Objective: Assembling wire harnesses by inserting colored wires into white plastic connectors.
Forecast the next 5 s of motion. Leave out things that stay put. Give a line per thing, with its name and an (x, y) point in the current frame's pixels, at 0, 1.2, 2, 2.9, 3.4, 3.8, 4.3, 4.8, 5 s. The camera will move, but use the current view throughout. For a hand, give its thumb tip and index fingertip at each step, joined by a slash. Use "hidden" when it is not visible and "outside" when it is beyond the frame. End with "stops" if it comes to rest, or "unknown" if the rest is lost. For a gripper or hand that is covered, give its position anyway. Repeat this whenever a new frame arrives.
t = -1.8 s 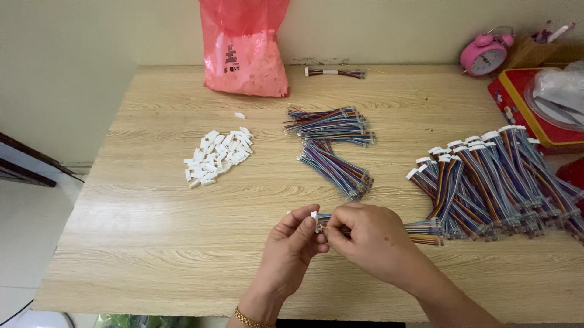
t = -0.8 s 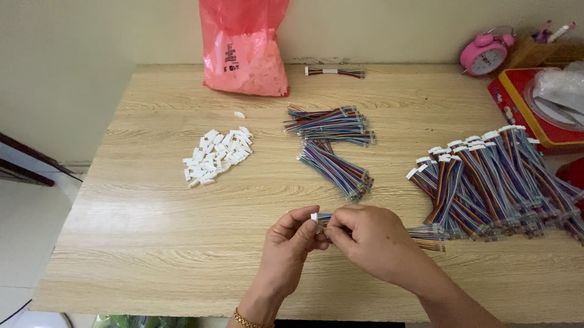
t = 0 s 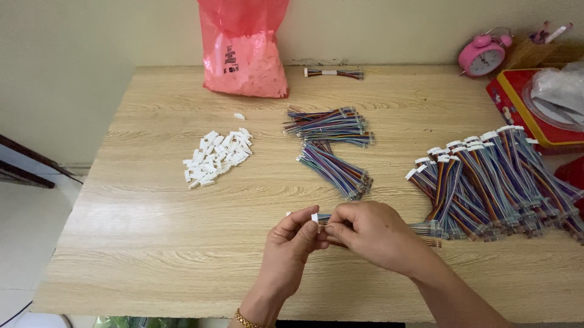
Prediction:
white connector with brown and orange wires: (365, 232) (365, 229) (366, 227) (332, 215) (323, 208) (326, 218) stops
small bunch of blue and purple wires: hidden hidden hidden (341, 189) (328, 196) (315, 192) (299, 203) (295, 209) (298, 209)
left hand: (312, 224)/(317, 210) (313, 225)/(318, 214) (316, 224)/(320, 215) (290, 213)/(296, 203) (273, 208)/(278, 199) (272, 206)/(279, 198) (331, 219)/(322, 215) (325, 214)/(331, 216) (318, 212)/(326, 212)
right hand: (324, 230)/(332, 230) (327, 230)/(334, 235) (328, 227)/(334, 236) (337, 202)/(337, 195) (352, 203)/(354, 208) (346, 200)/(344, 207) (337, 211)/(340, 216) (335, 216)/(334, 219) (337, 218)/(341, 222)

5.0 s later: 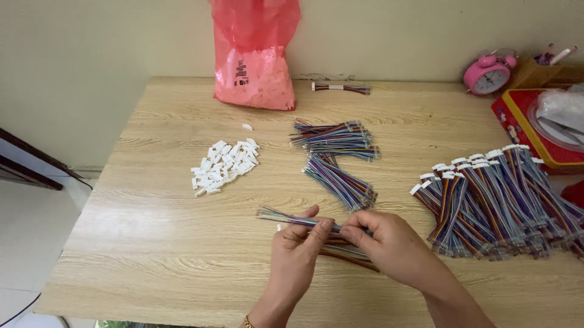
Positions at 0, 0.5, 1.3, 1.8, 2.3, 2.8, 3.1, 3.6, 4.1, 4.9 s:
small bunch of blue and purple wires: (306, 221) (310, 223) (307, 219) (324, 224) (330, 222) (331, 225) stops
left hand: (326, 225)/(333, 226) (336, 230)/(340, 227) (324, 224)/(328, 228) (304, 213)/(310, 219) (323, 219)/(330, 219) (322, 221)/(328, 227) (321, 220)/(329, 230) (320, 221)/(325, 225) stops
right hand: (344, 232)/(349, 236) (346, 230)/(348, 231) (339, 233)/(345, 236) (360, 237)/(362, 245) (334, 224)/(333, 222) (338, 230)/(337, 231) (338, 227)/(339, 229) (341, 229)/(342, 230) stops

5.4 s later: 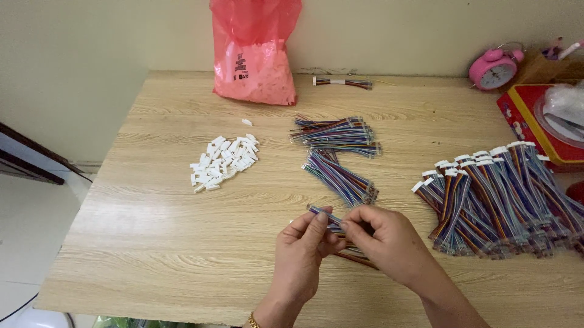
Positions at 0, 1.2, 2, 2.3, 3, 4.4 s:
left hand: (322, 216)/(331, 212) (324, 216)/(333, 215) (312, 214)/(331, 218) (323, 220)/(332, 224) (316, 214)/(329, 227) (307, 225)/(302, 210)
right hand: (346, 226)/(347, 227) (335, 224)/(332, 223) (337, 226)/(338, 231) (339, 229)/(340, 236) (338, 224)/(339, 229) (339, 219)/(339, 225)

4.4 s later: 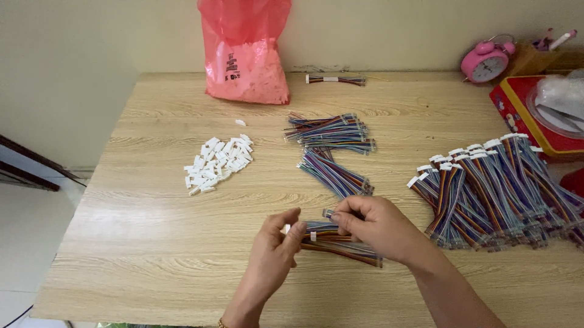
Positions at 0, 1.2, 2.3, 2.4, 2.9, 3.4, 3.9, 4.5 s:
white connector with brown and orange wires: (328, 233) (336, 240) (334, 241) (334, 241) (336, 240) (350, 240) (356, 240) (364, 240)
small bunch of blue and purple wires: (334, 216) (332, 226) (332, 228) (333, 228) (334, 227) (340, 228) stops
left hand: (302, 224)/(298, 209) (308, 226)/(318, 228) (306, 225)/(314, 228) (306, 224)/(315, 228) (310, 225)/(318, 227) (313, 225)/(321, 225) (314, 227)/(323, 225) (318, 232)/(324, 231)
right hand: (334, 217)/(334, 223) (331, 230)/(338, 234) (328, 232)/(337, 239) (328, 233)/(336, 237) (330, 231)/(339, 235) (332, 232)/(339, 232) stops

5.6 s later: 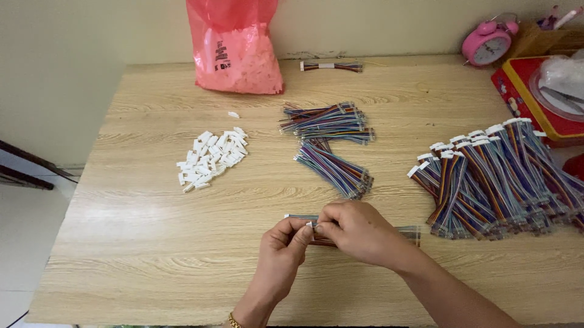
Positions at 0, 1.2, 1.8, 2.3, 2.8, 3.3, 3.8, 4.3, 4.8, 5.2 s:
white connector with brown and orange wires: (356, 235) (336, 227) (341, 228) (326, 231) stops
bunch of multicolored wires: hidden (323, 160) (327, 114) (294, 192) (296, 184) (291, 191) (290, 197) (293, 200) (295, 199) (300, 209)
left hand: (310, 228)/(316, 229) (297, 230)/(293, 218) (313, 237)/(308, 219) (325, 202)/(327, 214) (326, 212)/(334, 211) (315, 210)/(327, 213) (317, 212)/(326, 224) (310, 208)/(320, 222) (313, 210)/(324, 220) (299, 205)/(310, 211)
right hand: (318, 229)/(328, 230) (338, 177)/(345, 156) (365, 118)/(366, 116) (346, 188)/(338, 192) (341, 207)/(341, 209) (338, 207)/(339, 215) (337, 213)/(338, 218) (339, 213)/(338, 215) (340, 216)/(341, 219) (350, 213)/(348, 217)

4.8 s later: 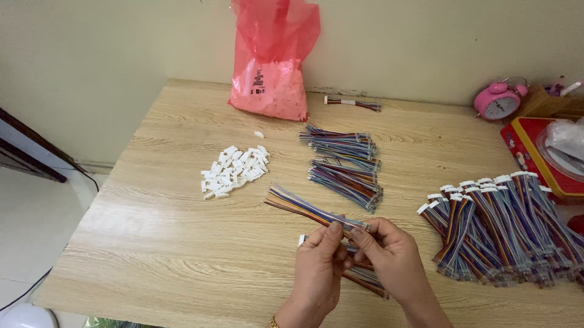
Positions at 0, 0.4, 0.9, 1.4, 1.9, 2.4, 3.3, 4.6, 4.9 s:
bunch of multicolored wires: (317, 212) (320, 222) (342, 226) (340, 229) (337, 231) (340, 237) (328, 233) (341, 237) (340, 242)
few pale grey and purple wires: hidden (327, 207) (346, 207) (336, 211) (340, 214) (350, 207) stops
white plastic connector: hidden hidden hidden hidden hidden hidden hidden (314, 231) (325, 245)
left hand: (334, 224)/(343, 235) (321, 218)/(330, 224) (290, 211)/(301, 209) (321, 219)/(327, 224) (329, 224)/(335, 225) (317, 226)/(335, 228) (289, 216)/(300, 224) (311, 234)/(317, 223) (314, 237)/(328, 236)
right hand: (357, 233)/(357, 237) (366, 231)/(363, 236) (386, 230)/(382, 242) (345, 227)/(343, 215) (338, 235)/(335, 240) (342, 238)/(341, 245) (330, 232)/(328, 240) (343, 238)/(339, 244) (341, 244)/(339, 251)

